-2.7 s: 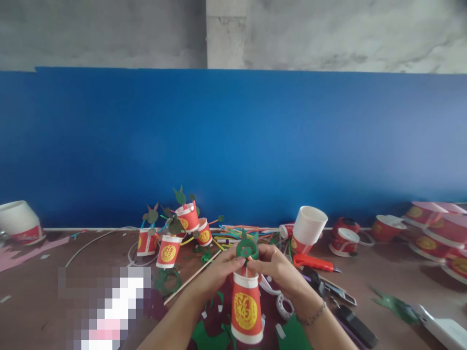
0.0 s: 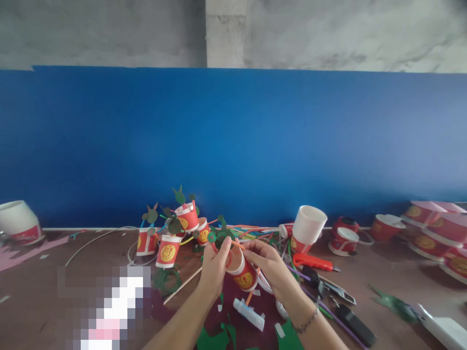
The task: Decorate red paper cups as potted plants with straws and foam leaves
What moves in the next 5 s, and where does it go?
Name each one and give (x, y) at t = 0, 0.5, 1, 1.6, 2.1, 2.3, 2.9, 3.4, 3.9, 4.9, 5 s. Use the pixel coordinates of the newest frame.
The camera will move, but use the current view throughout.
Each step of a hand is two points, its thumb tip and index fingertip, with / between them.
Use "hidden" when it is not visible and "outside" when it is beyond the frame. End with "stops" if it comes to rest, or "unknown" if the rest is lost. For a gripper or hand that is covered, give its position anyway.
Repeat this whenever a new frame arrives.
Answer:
red paper cup decorated with straws and green leaves: (242, 269) (245, 272) (246, 273) (240, 278) (240, 285) (240, 287) (240, 289) (240, 291) (242, 287) (236, 270) (238, 267)
left hand: (230, 238)/(231, 238) (233, 241)/(232, 244) (234, 242)/(234, 242) (235, 238)/(235, 238) (241, 243)/(237, 246) (243, 244)/(240, 244) (245, 249)/(243, 247) (246, 251)/(242, 250) (245, 248)/(242, 246) (237, 240)/(235, 235) (234, 236)/(231, 228)
right hand: (242, 249)/(242, 251) (244, 254)/(246, 254) (247, 254)/(245, 253) (251, 258)/(238, 252) (253, 266)/(246, 269) (252, 269)/(247, 274) (253, 271)/(251, 278) (252, 271)/(252, 282) (252, 268)/(255, 284) (240, 295)/(232, 256) (237, 286)/(231, 256)

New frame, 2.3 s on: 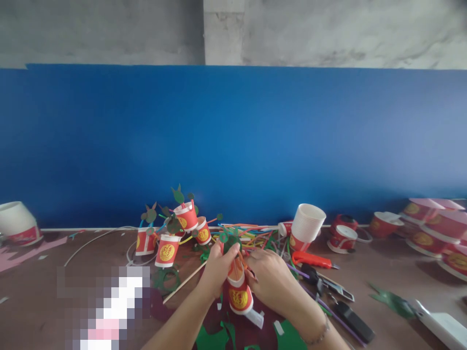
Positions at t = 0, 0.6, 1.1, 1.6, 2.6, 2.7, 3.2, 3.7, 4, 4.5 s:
red paper cup decorated with straws and green leaves: (239, 286) (239, 287) (239, 289) (241, 286) (235, 269) (236, 266) (246, 250) (244, 255) stops
left hand: (242, 242)/(239, 243) (244, 247)/(242, 246) (245, 249)/(240, 248) (244, 247)/(241, 245) (236, 238)/(234, 234) (233, 235)/(230, 227) (230, 234)/(231, 236) (232, 237)/(231, 245) (234, 238)/(232, 245) (240, 243)/(236, 252)
right hand: (251, 267)/(246, 273) (252, 269)/(250, 277) (251, 269)/(251, 280) (251, 266)/(254, 282) (239, 293)/(231, 255) (236, 285)/(230, 255) (239, 261)/(240, 238) (244, 255)/(253, 228) (248, 254)/(250, 229) (245, 253)/(240, 254)

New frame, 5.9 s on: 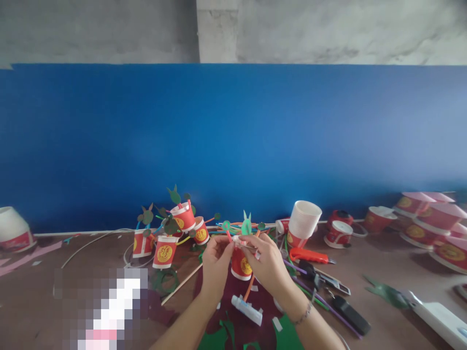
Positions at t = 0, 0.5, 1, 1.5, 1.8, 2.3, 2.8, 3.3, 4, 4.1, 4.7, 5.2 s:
red paper cup decorated with straws and green leaves: (242, 259) (245, 264) (248, 266) (242, 266) (241, 262) (243, 257) (243, 247) (249, 243) (244, 244) (238, 246) (239, 251) (245, 249)
left hand: (233, 242)/(231, 242) (236, 245)/(234, 245) (239, 250)/(245, 244) (234, 252)/(238, 251) (231, 252)/(236, 254) (231, 246)/(234, 249) (237, 243)/(237, 252) (241, 246)/(234, 234) (253, 259)/(241, 228) (254, 262)/(242, 231) (256, 274)/(246, 231) (227, 236)/(227, 237)
right hand: (244, 246)/(238, 242) (243, 251)/(242, 256) (246, 250)/(244, 256) (243, 252)/(240, 258) (243, 251)/(239, 248) (244, 250)/(236, 242) (247, 247)/(234, 238) (252, 241)/(245, 233) (249, 244)/(242, 235) (245, 248)/(239, 240) (235, 258)/(236, 238) (238, 254)/(240, 233)

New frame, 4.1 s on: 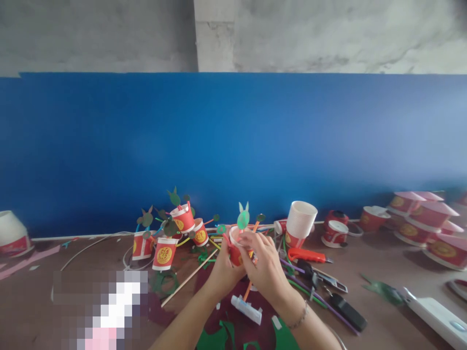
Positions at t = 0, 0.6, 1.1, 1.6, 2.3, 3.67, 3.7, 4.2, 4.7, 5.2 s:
red paper cup decorated with straws and green leaves: (237, 245) (238, 249) (243, 247) (235, 254) (241, 248) hidden hidden (208, 245) (187, 246) (186, 249)
left hand: (253, 260)/(240, 231) (254, 270)/(244, 230) (226, 235)/(226, 237) (230, 235)/(233, 234) (226, 233)/(222, 221) (176, 226)/(170, 222) (174, 225)/(167, 222) (148, 223)/(139, 221) stops
right hand: (243, 246)/(237, 238) (234, 257)/(234, 238) (237, 252)/(239, 232) (232, 270)/(230, 248) (232, 254)/(236, 235) unknown

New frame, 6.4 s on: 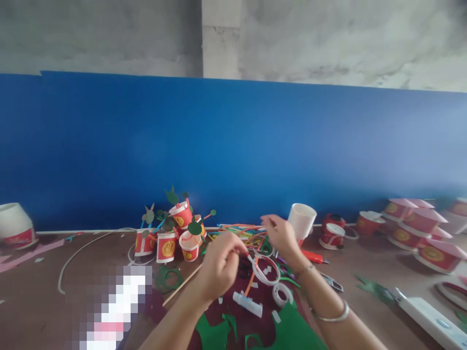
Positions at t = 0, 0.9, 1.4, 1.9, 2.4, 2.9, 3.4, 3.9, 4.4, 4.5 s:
plain red paper cup with gold emblem: (301, 223) (297, 221) (250, 258) (219, 268) (219, 268) (219, 268) (219, 270) (214, 268) (232, 277) (230, 276)
black-handled scissors: (245, 264) (245, 264) (245, 264) (245, 264) (245, 264) hidden hidden hidden (249, 286) (248, 287)
left hand: (236, 250)/(249, 254) (257, 347)/(266, 313) (248, 297)/(231, 261) (231, 274)/(214, 262) (228, 274)/(217, 259) (227, 273)/(215, 259) (225, 275)/(215, 257) (219, 271)/(207, 256) (234, 280)/(229, 264) (234, 278)/(227, 264)
right hand: (265, 219)/(259, 220) (309, 212)/(302, 212) (261, 250)/(257, 253) (259, 272)/(254, 273) (254, 268)/(244, 261) (246, 284)/(237, 278) (243, 288)/(243, 288) (237, 281)/(234, 269) (254, 283)/(243, 273) (254, 284)/(243, 271)

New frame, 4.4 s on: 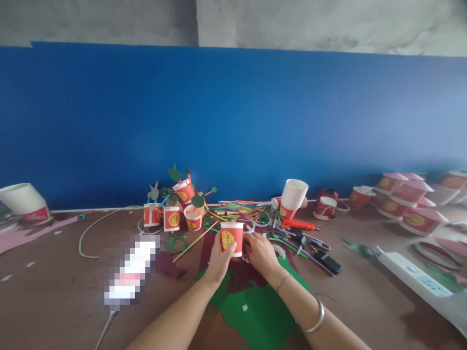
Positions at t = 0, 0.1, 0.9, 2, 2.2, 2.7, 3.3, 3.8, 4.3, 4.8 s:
plain red paper cup with gold emblem: (232, 239) (230, 238) (234, 243) (233, 228) (237, 236) (228, 230) (226, 225) (225, 226) stops
black-handled scissors: (247, 247) (246, 248) (254, 237) (258, 242) (257, 244) (245, 243) (252, 250) (249, 245) (246, 245) (245, 246)
left hand: (234, 240)/(229, 231) (233, 240)/(227, 231) (245, 251)/(235, 231) (224, 240)/(220, 243) (224, 244)/(225, 232) (222, 233)/(224, 227) (223, 229)/(227, 229) (222, 229)/(227, 227) stops
right hand: (251, 246)/(242, 239) (252, 247)/(242, 237) (248, 238)/(246, 230) (254, 242)/(251, 245) (248, 246)/(248, 248) (239, 247)/(236, 247) (249, 250)/(242, 258) (247, 244)/(242, 257) (244, 244)/(238, 256) (241, 245)/(235, 258)

